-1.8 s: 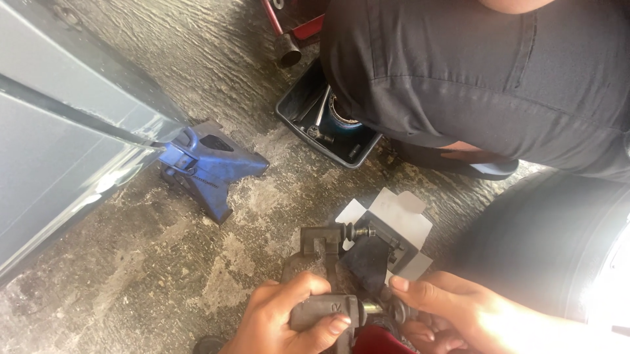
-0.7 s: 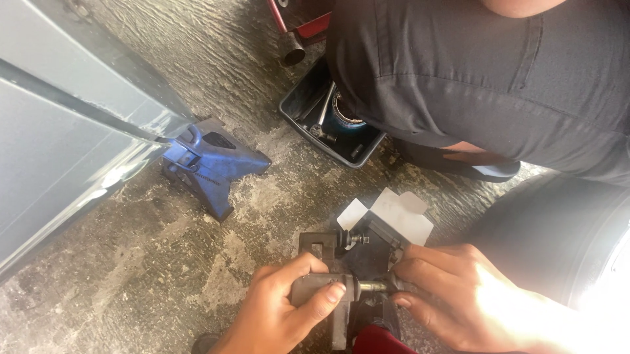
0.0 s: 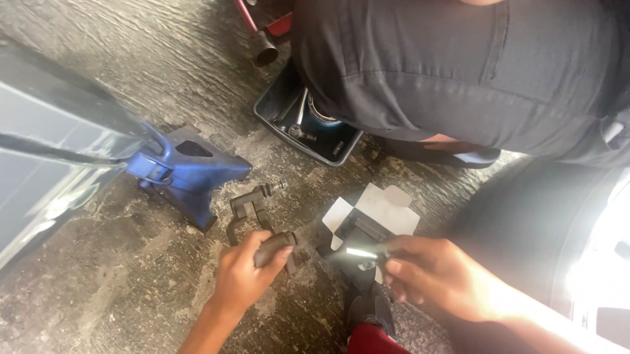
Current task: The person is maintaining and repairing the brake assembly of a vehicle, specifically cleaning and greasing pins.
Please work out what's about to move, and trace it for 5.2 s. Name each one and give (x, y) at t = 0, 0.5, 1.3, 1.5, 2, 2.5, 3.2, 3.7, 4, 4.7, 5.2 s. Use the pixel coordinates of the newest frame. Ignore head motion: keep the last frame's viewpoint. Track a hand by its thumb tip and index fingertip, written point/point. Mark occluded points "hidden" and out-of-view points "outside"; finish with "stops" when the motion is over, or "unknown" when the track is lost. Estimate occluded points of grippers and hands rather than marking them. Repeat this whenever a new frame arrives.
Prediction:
dark metal brake caliper bracket: (262, 226) (268, 234) (279, 226) stops
metal caliper slide pin: (368, 255) (358, 241) hidden hidden hidden hidden (376, 265) (345, 254) (333, 266) (316, 219) (306, 191)
black rubber pin boot: (382, 256) (375, 247) hidden hidden hidden hidden (369, 270) (364, 256) (346, 266) (262, 214) (297, 221)
left hand: (287, 247)/(278, 241) (306, 268)/(293, 261) (354, 290)/(365, 262) (354, 286)/(363, 257) (352, 303)/(366, 286) (350, 299)/(361, 284) (366, 287)/(370, 253) (341, 293)/(332, 221) (345, 279)/(339, 260) (278, 221)/(260, 185) (324, 252)/(313, 211)
right hand: (395, 267)/(380, 268) (393, 252)/(372, 264) (385, 281)/(380, 260) (384, 284)/(377, 261) (385, 303)/(392, 290) (389, 299)/(383, 284) (390, 278)/(385, 268) (384, 261)/(376, 258) (370, 271)/(363, 260) (336, 193)/(341, 187) (324, 239)/(316, 240)

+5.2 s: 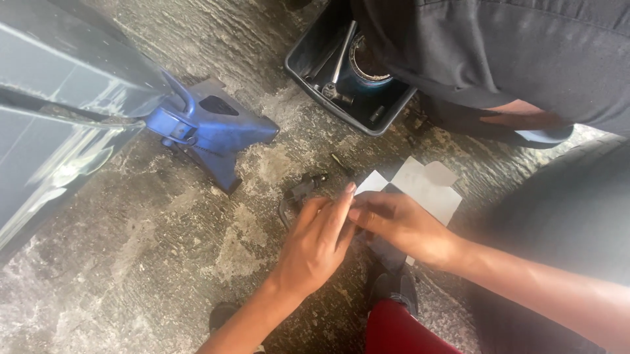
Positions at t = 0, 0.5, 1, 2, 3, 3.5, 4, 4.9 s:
dark metal brake caliper bracket: (296, 200) (302, 211) (304, 217) (319, 279) (323, 289) (338, 286) (346, 292) (335, 259)
black rubber pin boot: (328, 193) (358, 202) (362, 219) (360, 269) (346, 266) (359, 276) (359, 282) (383, 204)
left hand: (354, 228)/(349, 185) (342, 269)/(321, 232) (317, 234)/(310, 221) (293, 272)/(316, 260) (298, 278)/(318, 261) (312, 287)/(324, 262) (330, 304)/(330, 271) (318, 271)/(320, 250)
right hand: (356, 215)/(345, 214) (377, 196)/(359, 194) (369, 227)/(359, 205) (378, 301)/(353, 262) (367, 303)/(351, 281) (370, 302)/(372, 274) (375, 302)/(366, 286) (387, 249)/(387, 206)

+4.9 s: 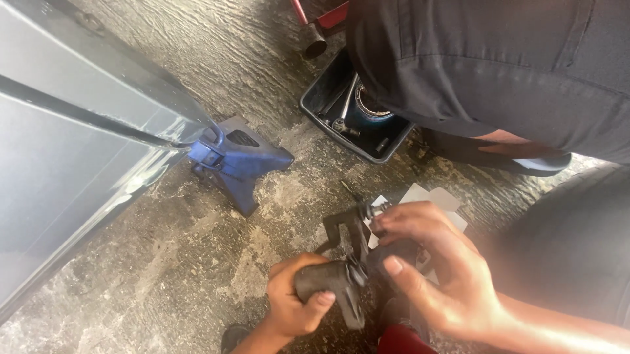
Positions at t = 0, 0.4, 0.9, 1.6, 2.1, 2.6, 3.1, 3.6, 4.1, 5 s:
dark metal brake caliper bracket: (340, 264) (308, 212) (293, 221) (297, 230) (297, 217) stops
black rubber pin boot: (387, 227) (393, 206) hidden hidden hidden hidden (345, 206) (351, 189) (357, 174) (381, 148)
left hand: (330, 292)/(333, 274) (315, 230)/(314, 221) (304, 251)/(297, 241) (326, 276)/(315, 259) (331, 284)/(311, 252) (313, 214)/(296, 192) (314, 208)/(304, 194) (322, 208)/(299, 184) (337, 198)/(327, 178) (364, 151)/(360, 149)
right hand: (391, 266)/(389, 227) (380, 218)/(382, 188) (378, 221)/(378, 197) (356, 203)/(363, 198) (358, 225)/(361, 213) (343, 216)/(336, 193) (354, 199)/(351, 212) (362, 178)/(360, 196) (369, 168)/(361, 178) (398, 157)/(404, 111)

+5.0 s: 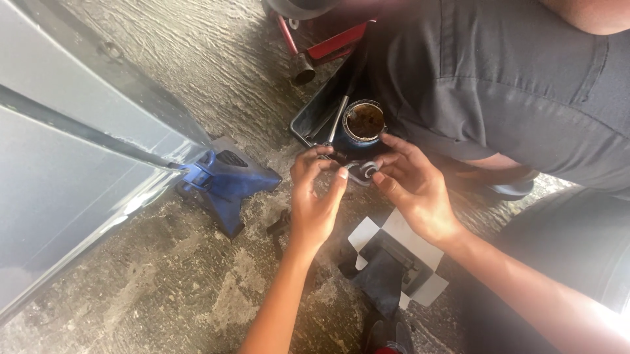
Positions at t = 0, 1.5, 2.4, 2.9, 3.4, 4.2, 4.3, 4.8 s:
black rubber pin boot: (362, 171) (360, 173) (356, 188) (356, 195) (355, 197) (349, 196) (346, 198) (299, 212)
left hand: (346, 173)/(342, 171) (342, 175)/(340, 166) (337, 182)/(342, 173) (345, 206)/(347, 197) (351, 208)/(349, 192) (349, 214)/(339, 187) (345, 214)/(336, 189) (311, 219)/(305, 199)
right hand: (378, 180)/(383, 137) (382, 188)/(389, 135) (376, 199)/(385, 157) (376, 208)/(381, 173) (371, 211)/(374, 188) (367, 209)/(362, 187) (365, 206)/(361, 181) (354, 218)/(349, 201)

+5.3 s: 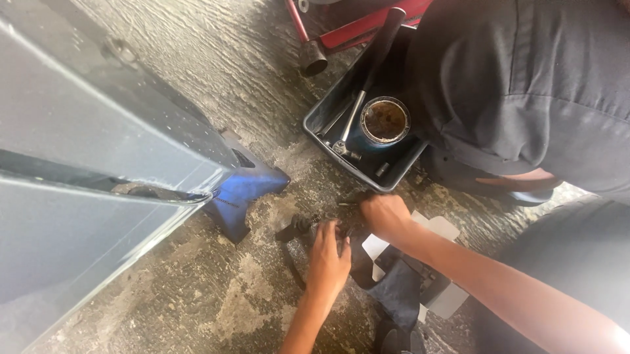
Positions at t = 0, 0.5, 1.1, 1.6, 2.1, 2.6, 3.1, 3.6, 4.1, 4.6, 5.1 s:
metal caliper slide pin: (351, 204) (371, 225) (396, 246) (397, 242) (411, 216) (412, 209) (380, 197) (360, 209) (368, 220) (349, 223) (311, 202)
black rubber pin boot: (342, 230) hidden hidden hidden (330, 219) stops
left hand: (349, 242)/(339, 223) (360, 234)/(355, 221) (364, 244)/(362, 237) (378, 242)/(373, 235) (315, 233)/(304, 215) (306, 231)/(290, 229) (357, 239)/(361, 230) (348, 233)/(363, 225) (349, 237)/(355, 228) (337, 234)/(347, 231) (301, 217)/(308, 212)
right hand: (367, 212)/(369, 207) (389, 231)/(389, 217) (425, 253)/(408, 237) (425, 251)/(405, 236) (441, 229)/(420, 216) (442, 223)/(425, 219) (402, 219)/(391, 217) (363, 234)/(351, 223) (364, 241)/(361, 237) (353, 237)/(350, 227) (347, 152)/(373, 131)

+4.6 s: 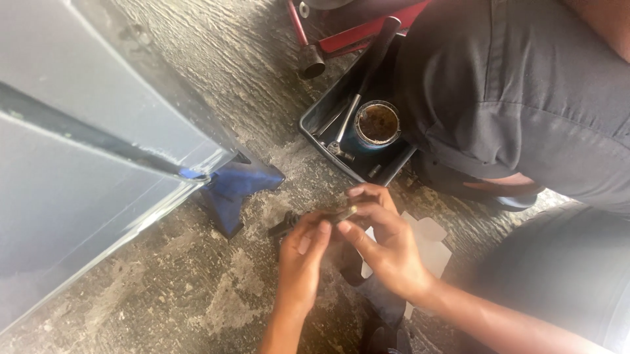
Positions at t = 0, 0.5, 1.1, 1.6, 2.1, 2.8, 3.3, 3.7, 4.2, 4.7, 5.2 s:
metal caliper slide pin: (341, 214) (305, 194) (307, 196) (310, 194) (319, 192) (322, 188) (356, 197) (368, 204) (364, 208) (387, 218) (362, 226)
left hand: (329, 225)/(339, 223) (295, 208)/(302, 203) (292, 208)/(296, 201) (304, 205)/(312, 204) (307, 206)/(313, 207) (314, 210)/(318, 204) (344, 219)/(330, 208) (356, 224)/(347, 212) (353, 229)/(343, 217) (366, 235)/(365, 219) (350, 226)/(353, 238)
right hand: (345, 228)/(342, 219) (341, 150)/(367, 130) (358, 150)/(359, 131) (358, 143)/(365, 120) (364, 141)/(372, 129) (367, 178)/(369, 154) (385, 224)/(360, 205) (392, 225)/(371, 195) (385, 238)/(366, 217) (390, 232)/(383, 219) (389, 226)/(388, 215)

